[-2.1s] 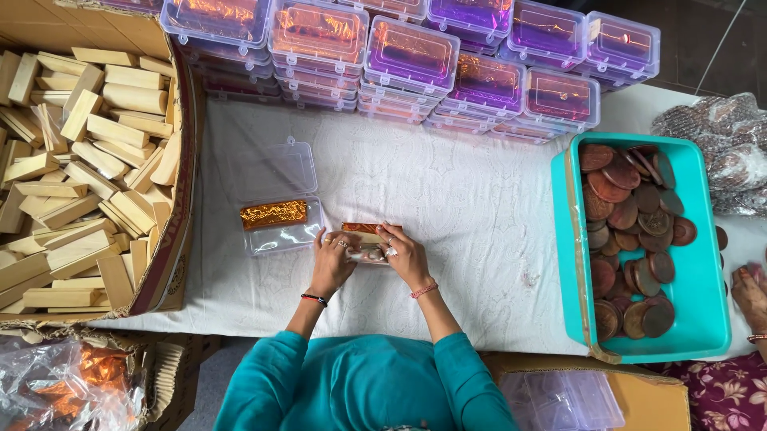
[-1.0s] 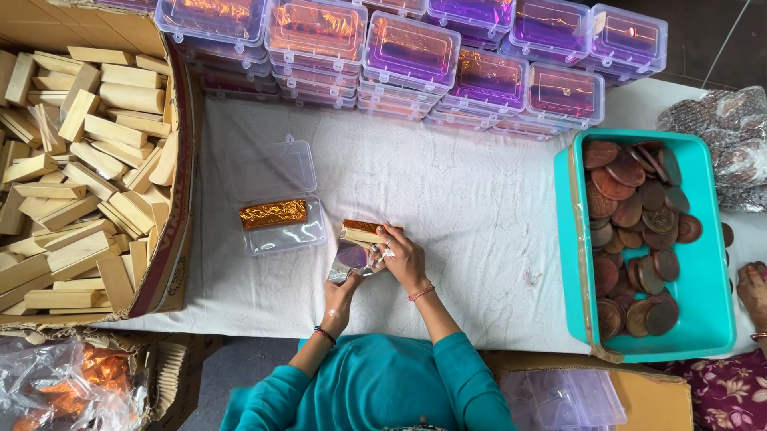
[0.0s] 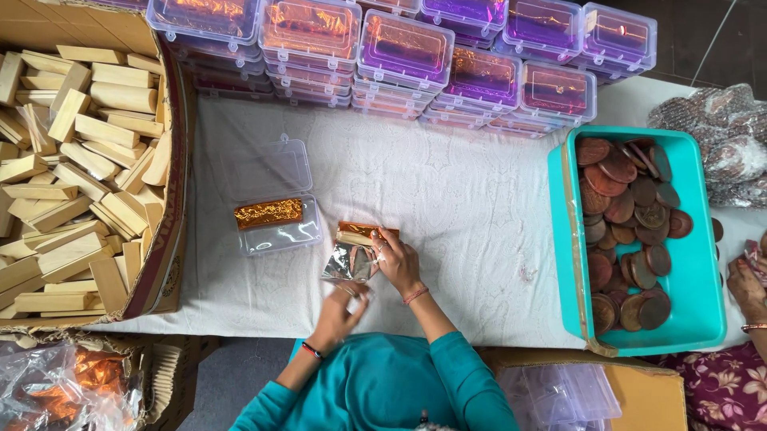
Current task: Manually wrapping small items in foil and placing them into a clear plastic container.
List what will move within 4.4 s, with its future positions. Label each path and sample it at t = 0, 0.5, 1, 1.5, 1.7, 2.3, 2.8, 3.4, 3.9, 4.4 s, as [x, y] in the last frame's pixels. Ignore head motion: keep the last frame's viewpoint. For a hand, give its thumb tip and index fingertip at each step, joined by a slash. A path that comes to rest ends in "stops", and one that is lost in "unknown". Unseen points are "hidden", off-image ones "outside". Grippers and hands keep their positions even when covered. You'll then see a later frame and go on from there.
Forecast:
pale wooden block: [356, 238] [358, 239] [360, 238] [357, 237] [355, 236] [356, 237] [356, 241] [356, 251] [359, 254] hidden
small white cloth: [381, 256] [381, 257] [384, 256] [383, 254] [382, 252] [383, 251] [383, 256] [391, 272] [393, 262] hidden
left hand: [366, 299]/[365, 293] [335, 256]/[325, 249] [334, 264]/[333, 250] [332, 265]/[333, 257] [336, 270]/[333, 261] [370, 285]/[369, 281] [372, 290]/[376, 298] [372, 275]/[380, 284] [369, 276]/[380, 284] [330, 267]/[330, 238]
right hand: [378, 248]/[375, 233] [378, 248]/[375, 233] [378, 246]/[374, 230] [381, 247]/[373, 229] [380, 247]/[373, 228] [379, 244]/[374, 227] [378, 248]/[374, 235] [391, 272]/[375, 239] [388, 265]/[375, 243] [396, 258]/[375, 242]

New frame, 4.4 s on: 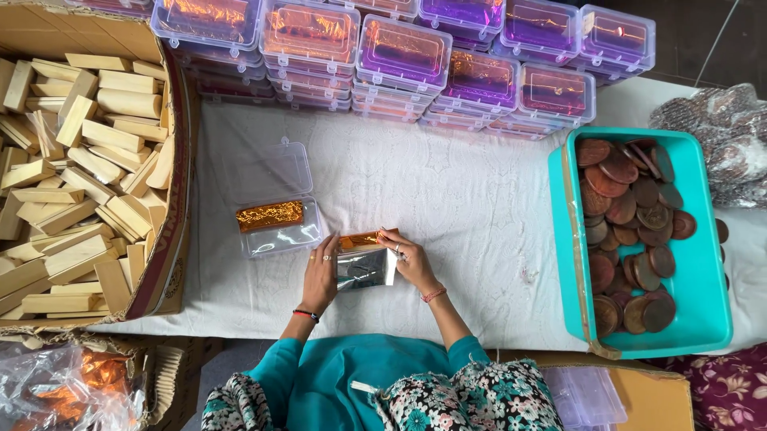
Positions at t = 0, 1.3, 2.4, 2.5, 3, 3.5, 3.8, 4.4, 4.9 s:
orange and silver foil sheet: [364, 260] [367, 260] [367, 259] [366, 257] [368, 254] [366, 254] [368, 251] [364, 225] [372, 249]
small white cloth: hidden hidden hidden hidden hidden hidden hidden [389, 246] [400, 261]
left hand: [333, 264]/[333, 236] [350, 253]/[357, 245] [348, 257]/[356, 249] [345, 258]/[357, 249] [353, 272]/[361, 247] [352, 268]/[361, 243] [355, 266]/[361, 245] [357, 245]/[348, 251] [354, 251]/[348, 255]
right hand: [399, 256]/[378, 240] [393, 252]/[386, 244] [389, 258]/[380, 243] [390, 259]/[380, 245] [389, 257]/[381, 248] [384, 256]/[382, 249] [383, 253]/[382, 245] [380, 237]/[384, 227] [392, 244]/[387, 239]

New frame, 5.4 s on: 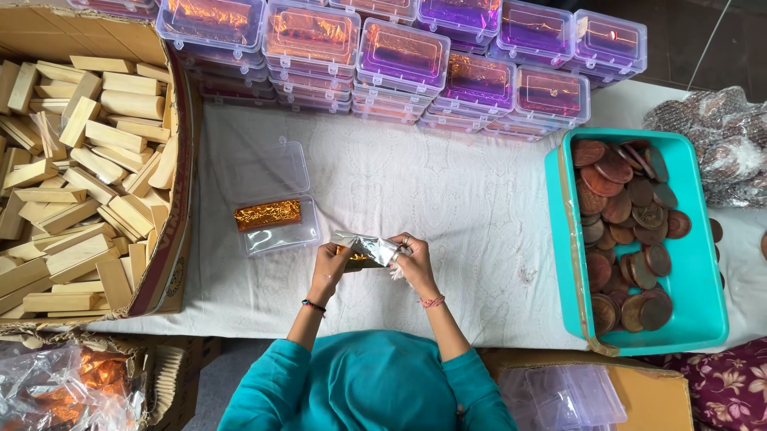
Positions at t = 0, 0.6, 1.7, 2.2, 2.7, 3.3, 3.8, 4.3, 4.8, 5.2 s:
orange and silver foil sheet: [367, 250] [367, 246] [368, 255] [369, 253] [368, 252] [374, 252] [365, 255] [366, 260] [349, 264] [313, 268]
small white cloth: [397, 269] [388, 266] [399, 281] [392, 276] [394, 280] [389, 271] [392, 279] [404, 281] [384, 279] [344, 276]
left hand: [354, 248]/[357, 246] [359, 247]/[354, 238] [363, 254]/[336, 219] [359, 251]/[331, 228] [358, 253]/[322, 228] [360, 251]/[336, 241] [353, 252]/[341, 239] [346, 251]/[341, 233] [328, 257]/[330, 250] [300, 273]/[299, 255]
right hand: [394, 253]/[385, 245] [378, 244]/[382, 246] [384, 253]/[379, 250] [382, 252]/[380, 249] [383, 248]/[381, 243] [388, 245]/[388, 241] [385, 248]/[382, 244] [386, 255]/[379, 252] [369, 267]/[366, 259] [331, 277]/[321, 256]

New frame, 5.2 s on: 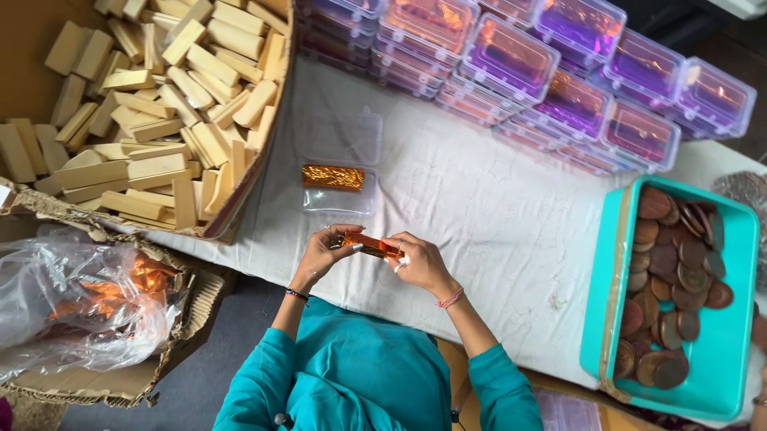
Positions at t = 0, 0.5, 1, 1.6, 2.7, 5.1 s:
orange and silver foil sheet: [372, 245] [320, 184] [312, 181] [327, 184] [333, 183] hidden
small white cloth: [401, 262] [346, 198] [335, 188] [353, 194] [390, 185] [552, 152]
left hand: [358, 246]/[359, 229] [269, 213]/[266, 196] [284, 202]/[279, 190] [319, 205]/[314, 178] [307, 204]/[289, 182] [332, 289]/[324, 266]
right hand: [389, 259]/[384, 237] [341, 193]/[334, 178] [337, 188]/[331, 171] [345, 187]/[347, 180] [387, 161]/[393, 153] [590, 125]/[595, 134]

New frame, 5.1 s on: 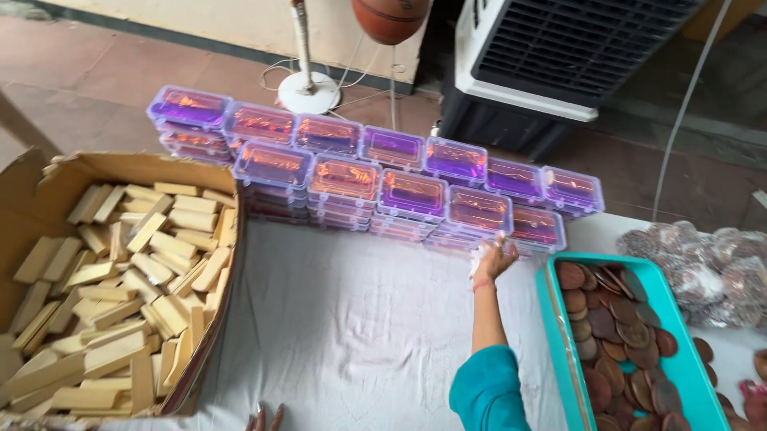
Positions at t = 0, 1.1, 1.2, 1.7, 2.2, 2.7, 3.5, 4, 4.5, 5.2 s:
small white cloth: [478, 260] [361, 362] [367, 368] [359, 371] [357, 375] [358, 376] [358, 372] [362, 365] [352, 367] [345, 371]
pale wooden block: hidden hidden hidden [87, 229] [175, 250] [210, 272] [260, 305] stops
pale wooden block: hidden hidden hidden hidden hidden hidden hidden [262, 254] [256, 286] [256, 286]
left hand: [293, 430]/[284, 402] [153, 305]/[152, 284] [152, 306]/[148, 285] [111, 250]/[111, 238] [184, 266]/[182, 249] [299, 305]/[295, 287] [177, 250]/[135, 208] [250, 278]/[224, 217] [235, 232]/[220, 197] [204, 240]/[206, 214]
right hand: [500, 236]/[507, 242] [375, 368]/[374, 358] [373, 366]/[370, 358] [370, 371]/[361, 363] [365, 374]/[359, 364] [367, 375]/[362, 364] [367, 372]/[360, 363] [372, 365]/[365, 358] [362, 366]/[356, 357] [357, 369]/[350, 360]

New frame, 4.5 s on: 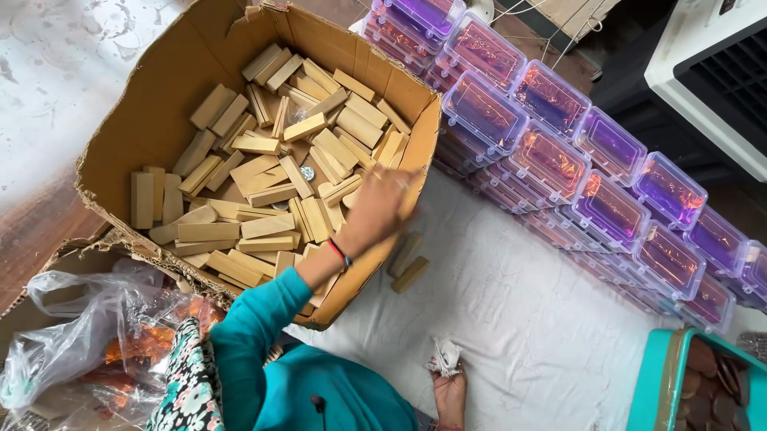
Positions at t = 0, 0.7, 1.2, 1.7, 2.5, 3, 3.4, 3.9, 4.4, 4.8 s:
small white cloth: [445, 357] [439, 359] [435, 366] [473, 366] [530, 370] [523, 387] [509, 385] [493, 351] [529, 352] [540, 361]
rounded pale wooden block: [366, 190] [365, 186] [422, 283] [419, 332] [457, 329] [475, 350] [468, 342] [458, 319] [471, 353] [485, 348]
left hand: [423, 217]/[419, 173] [356, 195]/[367, 169] [417, 295]/[426, 284] [428, 346]/[437, 325] [480, 355]/[481, 333] [510, 386]/[509, 359] [502, 374]/[498, 343] [471, 327]/[482, 326] [482, 335]/[496, 327] [501, 347]/[511, 327]
right hand: [457, 361]/[450, 349] [453, 363]/[446, 350] [455, 366]/[446, 353] [486, 371]/[483, 361] [553, 381]/[545, 368] [544, 385]/[546, 366] [508, 389]/[519, 363] [486, 371]/[488, 341] [503, 369]/[516, 341] [516, 377]/[521, 354]

